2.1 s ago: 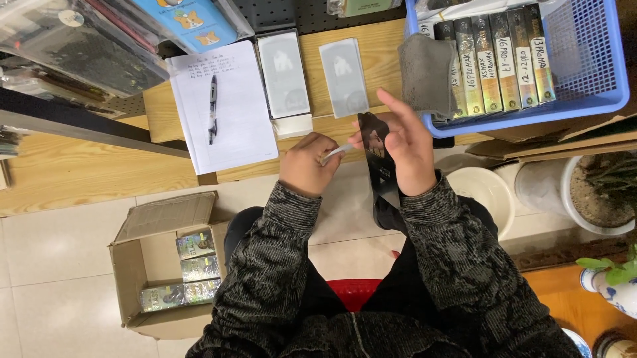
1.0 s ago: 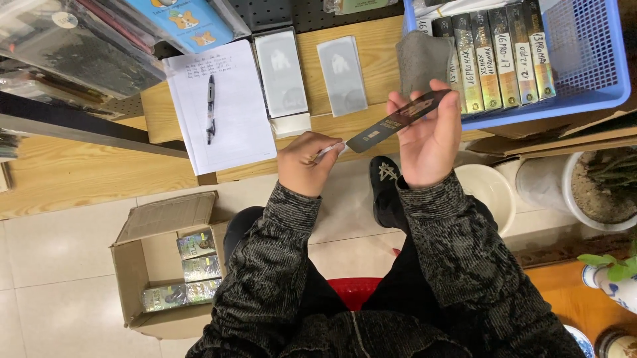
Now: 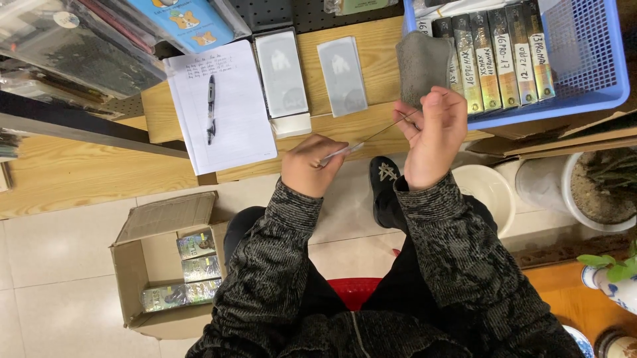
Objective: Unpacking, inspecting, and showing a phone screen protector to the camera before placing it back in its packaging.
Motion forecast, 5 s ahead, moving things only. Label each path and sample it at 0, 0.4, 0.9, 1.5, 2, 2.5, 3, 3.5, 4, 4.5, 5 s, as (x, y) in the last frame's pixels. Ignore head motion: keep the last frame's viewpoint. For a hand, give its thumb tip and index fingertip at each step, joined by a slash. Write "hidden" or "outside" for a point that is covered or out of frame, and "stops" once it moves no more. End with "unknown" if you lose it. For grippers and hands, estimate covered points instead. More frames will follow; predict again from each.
black glass screen protector: (384, 128) (381, 130) (353, 126) (340, 137) hidden hidden hidden hidden hidden hidden hidden
white translucent sleeve: (338, 152) (337, 154) (339, 166) (333, 180) (334, 179) (341, 167) (339, 174) (309, 151) (309, 143) (348, 157) (345, 172)
left hand: (343, 148)/(350, 147) (347, 149)/(351, 148) (344, 147)/(340, 149) (343, 140)/(338, 145) (338, 135)/(336, 139) (352, 152)/(344, 146) (351, 153)/(343, 150) (293, 121)/(297, 125) (283, 119)/(292, 129) (327, 140)/(331, 142) (340, 146)/(341, 147)
right hand: (438, 94)/(436, 92) (425, 94)/(434, 91) (358, 133)/(371, 91) (343, 164)/(336, 118) (344, 157)/(341, 131) (353, 144)/(353, 123) (349, 149)/(348, 135) (320, 191)/(327, 202) (316, 185)/(322, 200) (353, 141)/(352, 163) (350, 152)/(359, 148)

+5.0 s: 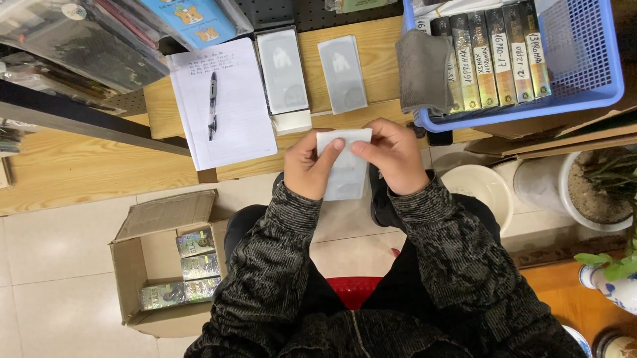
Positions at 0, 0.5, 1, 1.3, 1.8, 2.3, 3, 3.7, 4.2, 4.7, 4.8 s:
white translucent sleeve: (344, 166) (346, 167) (323, 156) (289, 139) (314, 90) (280, 69) stops
left hand: (339, 140)/(341, 141) (341, 135)/(342, 143) (309, 117)/(318, 131) (241, 98)/(267, 107) (307, 117)/(282, 88) (292, 104)/(275, 83) (314, 108)/(283, 83) (309, 105)/(279, 81) (337, 140)/(327, 130) stops
right hand: (349, 146)/(358, 143) (360, 124)/(357, 138) (337, 141)/(341, 158) (312, 169)/(320, 196) (335, 133)/(334, 157) (325, 151)/(326, 158) (328, 159)/(329, 156) (345, 105)/(350, 120) (341, 102)/(347, 111) (347, 101)/(350, 112) (352, 105)/(353, 117)

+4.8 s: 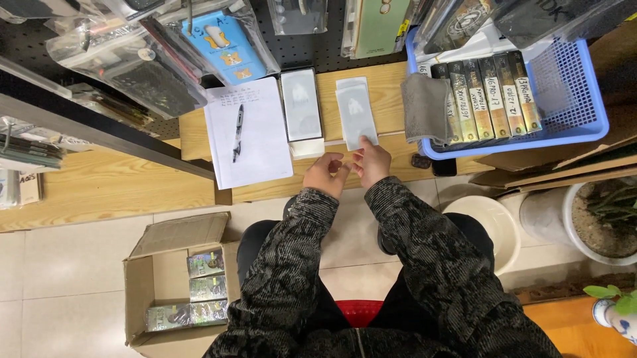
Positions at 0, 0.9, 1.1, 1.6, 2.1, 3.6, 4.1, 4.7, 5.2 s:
white translucent sleeve: (357, 116) (328, 163) (333, 163) (337, 158) (327, 159) (388, 201) (369, 223) (360, 221) (347, 215)
black glass screen protector: hidden hidden hidden (330, 115) (314, 109) (438, 120) (373, 169) (358, 178) (344, 171)
left hand: (348, 166)/(341, 158) (293, 142)/(353, 144) (300, 141)/(358, 150) (312, 142)/(362, 152) (286, 139)/(352, 150) (367, 185)/(411, 209) (347, 161)/(397, 178) (328, 152)/(385, 168) (308, 147)/(341, 146)
right hand: (362, 135)/(362, 146) (323, 193)/(329, 200) (326, 189)/(329, 194) (334, 180)/(337, 182) (341, 189)/(338, 190) (489, 97)/(461, 76) (400, 126)/(371, 111) (386, 153)/(368, 126) (355, 177)/(342, 142)

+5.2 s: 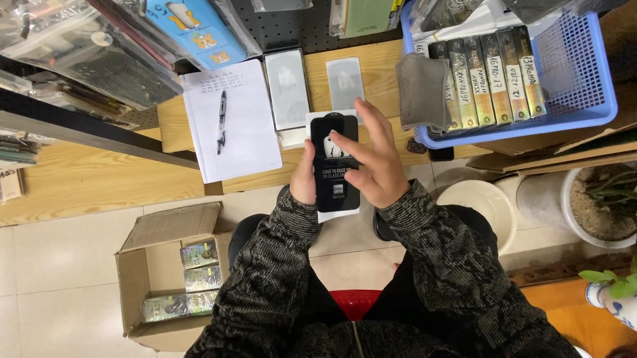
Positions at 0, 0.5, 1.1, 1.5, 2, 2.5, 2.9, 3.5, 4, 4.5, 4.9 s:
white translucent sleeve: (337, 214) (304, 203) (331, 214) (331, 218) (301, 208) (331, 220) (330, 221) (322, 210) (336, 224) (333, 221) (339, 217)
black glass screen protector: (334, 163) (300, 147) (332, 163) (340, 168) (306, 148) (342, 170) (341, 170) (320, 156) (348, 179) (342, 172) (339, 164)
left hand: (296, 138)/(331, 135) (267, 129)/(310, 116) (304, 134)/(347, 138) (318, 148)/(355, 150) (269, 127)/(327, 130) (329, 133)/(358, 136) (317, 143)/(357, 145) (289, 134)/(334, 130) (347, 155)/(356, 141) (322, 154)/(357, 157) (313, 143)/(354, 142)
right hand: (345, 174)/(330, 135) (313, 223)/(291, 188) (344, 180)/(322, 150) (364, 160)/(361, 112) (312, 235)/(290, 203) (355, 173)/(335, 139) (356, 173)/(350, 123) (321, 224)/(298, 192) (356, 183)/(341, 138) (363, 169)/(353, 123) (368, 156)/(361, 112)

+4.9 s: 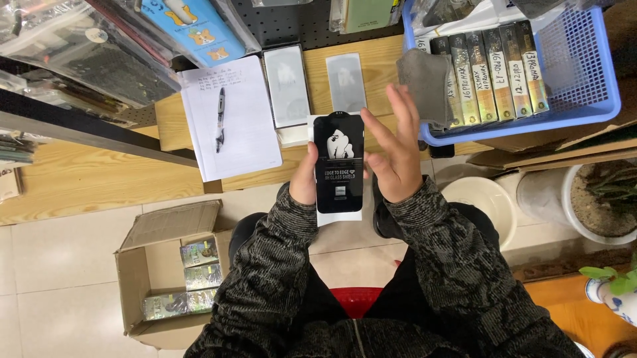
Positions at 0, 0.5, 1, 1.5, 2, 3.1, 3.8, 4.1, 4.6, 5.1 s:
white translucent sleeve: (339, 217) (326, 200) (302, 186) (315, 182) (305, 180) (308, 180) (305, 185) (302, 184) (328, 169) (337, 160)
black glass screen protector: (339, 163) (310, 146) (277, 138) (290, 137) (280, 137) (281, 138) (293, 140) (302, 144) (343, 184) (349, 165)
left hand: (313, 142)/(354, 141) (278, 123)/(323, 114) (243, 123)/(279, 105) (251, 123)/(283, 102) (238, 125)/(266, 98) (240, 128)/(257, 100) (259, 122)/(274, 107) (280, 124)/(275, 103) (333, 154)/(327, 104) (372, 179)/(347, 114)
right hand: (370, 155)/(362, 110) (351, 167)/(330, 136) (342, 192)/(312, 171) (320, 217)/(299, 182) (327, 204)/(312, 163) (338, 194)/(324, 154) (328, 216)/(310, 179) (332, 223)/(308, 188) (356, 186)/(331, 152) (353, 154)/(356, 109)

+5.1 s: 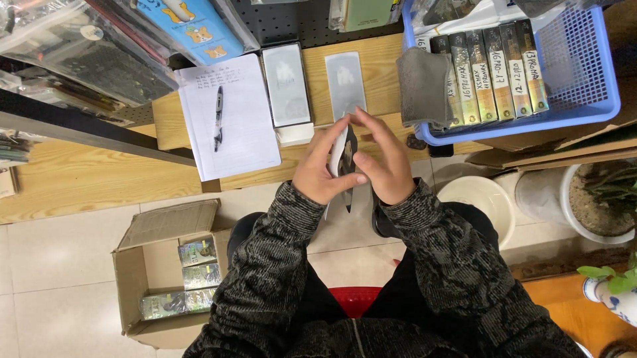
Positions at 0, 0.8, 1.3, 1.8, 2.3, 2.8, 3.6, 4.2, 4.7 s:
white translucent sleeve: (336, 159) (321, 148) stops
black glass screen protector: (349, 164) (376, 159) (375, 159) (370, 156) stops
left hand: (372, 179)/(347, 113) (343, 151)/(311, 103) (343, 150)/(317, 105) (339, 143)/(314, 107) (338, 141)/(314, 108) (337, 141)/(314, 109) (338, 142)/(316, 107) (338, 141)/(315, 107) (341, 146)/(318, 108)
right hand: (353, 154)/(356, 108) (410, 127)/(369, 101) (403, 122)/(358, 98) (399, 120)/(360, 103) (397, 124)/(362, 106) (400, 128)/(363, 108) (402, 124)/(361, 107) (401, 120)/(361, 105) (397, 128)/(370, 105)

